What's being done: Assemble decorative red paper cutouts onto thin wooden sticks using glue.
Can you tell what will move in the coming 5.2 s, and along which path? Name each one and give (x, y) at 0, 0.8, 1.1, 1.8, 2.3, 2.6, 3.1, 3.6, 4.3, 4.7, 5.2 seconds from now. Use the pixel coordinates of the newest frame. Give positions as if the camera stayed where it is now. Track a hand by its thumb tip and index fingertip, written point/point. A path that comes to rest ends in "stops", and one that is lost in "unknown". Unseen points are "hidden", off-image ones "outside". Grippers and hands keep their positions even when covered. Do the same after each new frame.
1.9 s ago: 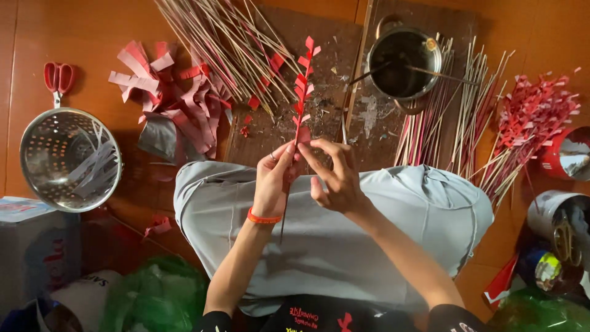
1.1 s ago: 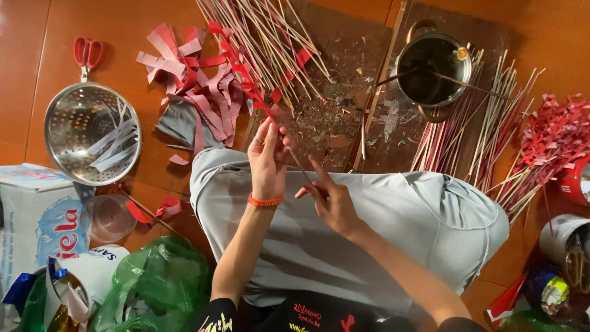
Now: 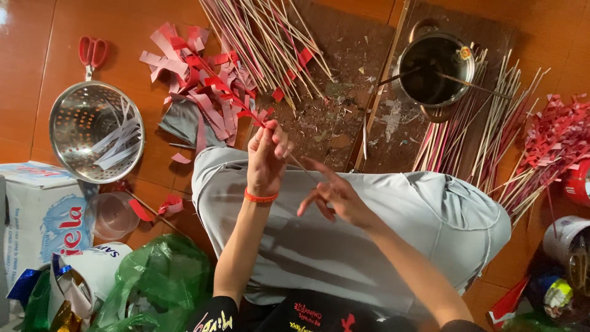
wooden stick wrapped in red paper fringe: (260, 123) (268, 120) (308, 94) hidden hidden hidden hidden hidden hidden hidden hidden
thin wooden stick: hidden hidden hidden hidden hidden hidden hidden (561, 133) (457, 116) (468, 154) (434, 141)
left hand: (266, 131)/(275, 123) (273, 129)/(287, 119) (300, 136)/(327, 118) (327, 126)/(341, 125) (334, 130)/(344, 132) (340, 136)/(350, 137) (347, 146)/(351, 144) (337, 151)/(339, 143) (326, 157)/(314, 158) stops
right hand: (318, 185)/(305, 160) (330, 177)/(301, 177) (369, 164)/(347, 166) (506, 161)/(510, 156) (469, 159)/(472, 159) (526, 164)/(528, 163) (479, 144)/(489, 121) (560, 123)/(552, 117) (454, 112)/(452, 103) (457, 165)/(464, 147) (411, 174)/(433, 144)

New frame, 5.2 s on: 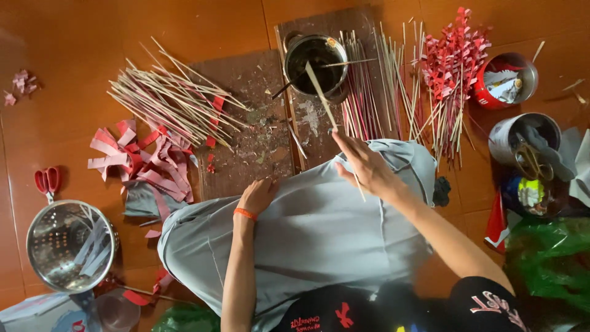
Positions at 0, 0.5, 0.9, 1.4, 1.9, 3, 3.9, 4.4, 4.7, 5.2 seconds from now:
thin wooden stick: (336, 129) (268, 156) (271, 164) (281, 151) (292, 160) (303, 160) (310, 160) (310, 157) (316, 154) (270, 177)
fringed red paper strip: hidden hidden hidden hidden hidden (273, 177) (269, 166) (278, 165) (268, 165) (265, 143)
left hand: (278, 182)/(273, 185) (275, 173)/(281, 172) (275, 185)/(283, 186) (164, 174)/(159, 175) (160, 168)/(151, 172) (271, 191)/(266, 175) (258, 181)/(254, 167) (259, 175)/(262, 167) (256, 168)/(259, 162) (236, 156)/(240, 148)
right hand: (335, 164)/(333, 131) (298, 202)/(276, 190) (252, 155)/(246, 147) (268, 136)/(258, 140) (280, 139)/(269, 143) (272, 166)/(272, 137) (277, 171)/(280, 138) (285, 176)/(281, 143) (287, 172)/(286, 145) (276, 183)/(271, 189)

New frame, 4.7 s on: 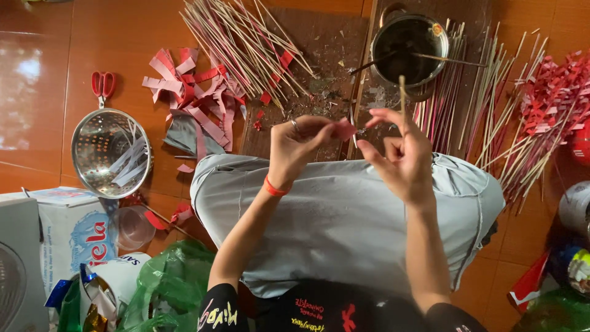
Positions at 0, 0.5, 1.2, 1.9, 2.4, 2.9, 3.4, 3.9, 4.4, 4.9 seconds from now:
thin wooden stick: (405, 134) (347, 143) (345, 146) (348, 148) (346, 150) (353, 186) (379, 183) (393, 187) (407, 179) (424, 188)
fringed red paper strip: (344, 130) (356, 105) (361, 111) (361, 122) (361, 131) (360, 128) (395, 144) (410, 151) (419, 162) (458, 170)
left hand: (331, 129)/(334, 123) (321, 110)/(326, 102) (320, 119)/(327, 112) (318, 118)/(325, 104) (321, 121)/(320, 102) (327, 129)/(310, 89) (366, 151)/(350, 98) (380, 151)/(373, 105) (390, 180)/(409, 174) (403, 195)/(414, 199)
right hand: (365, 143)/(374, 114) (351, 151)/(339, 156) (348, 150)/(337, 158) (350, 152)/(334, 159) (343, 157)/(330, 162) (366, 166)/(370, 154) (372, 156)/(406, 122) (397, 146)/(436, 124) (425, 144)/(474, 119) (478, 148)/(530, 128)

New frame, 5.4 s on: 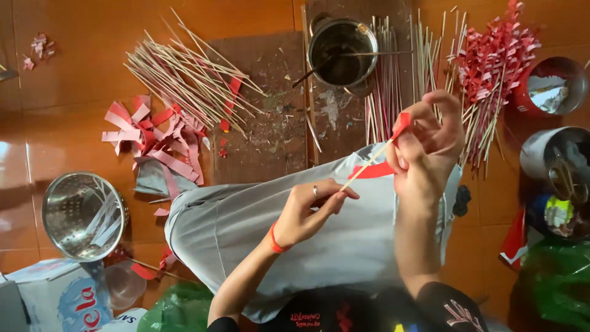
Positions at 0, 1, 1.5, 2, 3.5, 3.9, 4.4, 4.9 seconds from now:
thin wooden stick: (359, 172) (337, 168) (331, 167) (317, 161) (287, 155) (280, 152) (281, 158) (275, 157)
fringed red paper strip: (387, 159) (380, 151) (371, 145) (353, 125) (298, 133) (289, 125) (290, 120) (290, 113)
left hand: (343, 194)/(354, 196) (321, 184)/(331, 189) (318, 185)/(328, 186) (305, 180)/(319, 175) (286, 176)/(291, 168) (279, 171)/(285, 158) (277, 179)/(290, 175) (271, 180)/(284, 181)
right hand: (402, 131)/(429, 100) (375, 133)/(399, 98) (360, 133)/(392, 77) (349, 139)/(369, 87) (303, 164)/(313, 118) (303, 165)/(312, 122) (305, 159)/(312, 124) (323, 148)/(323, 134)

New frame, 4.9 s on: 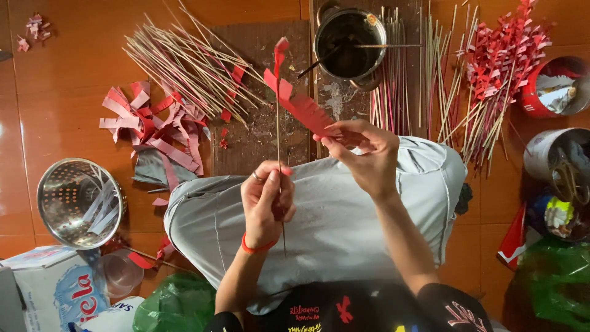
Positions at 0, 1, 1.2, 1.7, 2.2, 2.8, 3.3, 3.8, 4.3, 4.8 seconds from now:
thin wooden stick: (279, 149) (278, 138) (279, 137) (280, 137) (282, 139) (286, 145) (292, 151) (297, 147) (294, 145) (293, 152)
fringed red paper strip: (296, 103) (292, 104) (289, 102) (290, 100) (287, 101) (301, 102) (320, 106) (309, 99) stops
left hand: (274, 172)/(288, 174) (277, 165)/(280, 150) (278, 165)/(280, 149) (279, 163)/(283, 149) (281, 166)/(284, 154) (281, 165)/(285, 158) (285, 167)/(286, 153) (289, 169)/(291, 151) (283, 169)/(283, 152) (284, 176)/(286, 161)
right hand: (329, 141)/(330, 127) (307, 156)/(306, 143) (306, 156)/(304, 145) (301, 158)/(300, 149) (296, 163)/(294, 153) (295, 164)/(293, 153) (294, 165)/(293, 152) (298, 160)/(300, 156) (294, 165)/(295, 158) (311, 155)/(302, 155)

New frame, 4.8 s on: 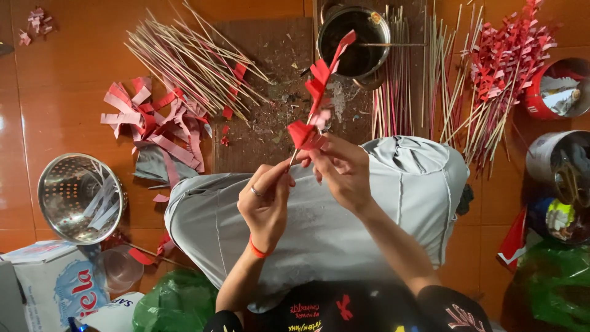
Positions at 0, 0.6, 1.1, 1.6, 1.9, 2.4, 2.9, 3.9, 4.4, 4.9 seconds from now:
thin wooden stick: (297, 150) (301, 151) (274, 135) (285, 131) (283, 131) (281, 131) (284, 141) (314, 145) (316, 155) (313, 157)
fringed red paper strip: (318, 97) (317, 107) (280, 98) (291, 99) (289, 95) (282, 93) (283, 100) (324, 101) (327, 105) (325, 109)
left hand: (287, 174)/(290, 159) (287, 188)/(300, 185) (272, 173)/(283, 167) (281, 167)/(285, 153) (279, 164)/(284, 149) (275, 167)/(285, 151) (286, 167)/(282, 148) (307, 184)/(315, 173) (306, 201)/(320, 194) (301, 196)/(315, 192)
right hand: (315, 153)/(306, 153) (322, 147)/(308, 148) (309, 158)/(298, 151) (300, 165)/(292, 158) (298, 161)/(295, 158) (297, 160)/(290, 152) (293, 162)/(289, 153) (317, 160)/(308, 145) (315, 169)/(308, 158) (311, 174)/(311, 168)

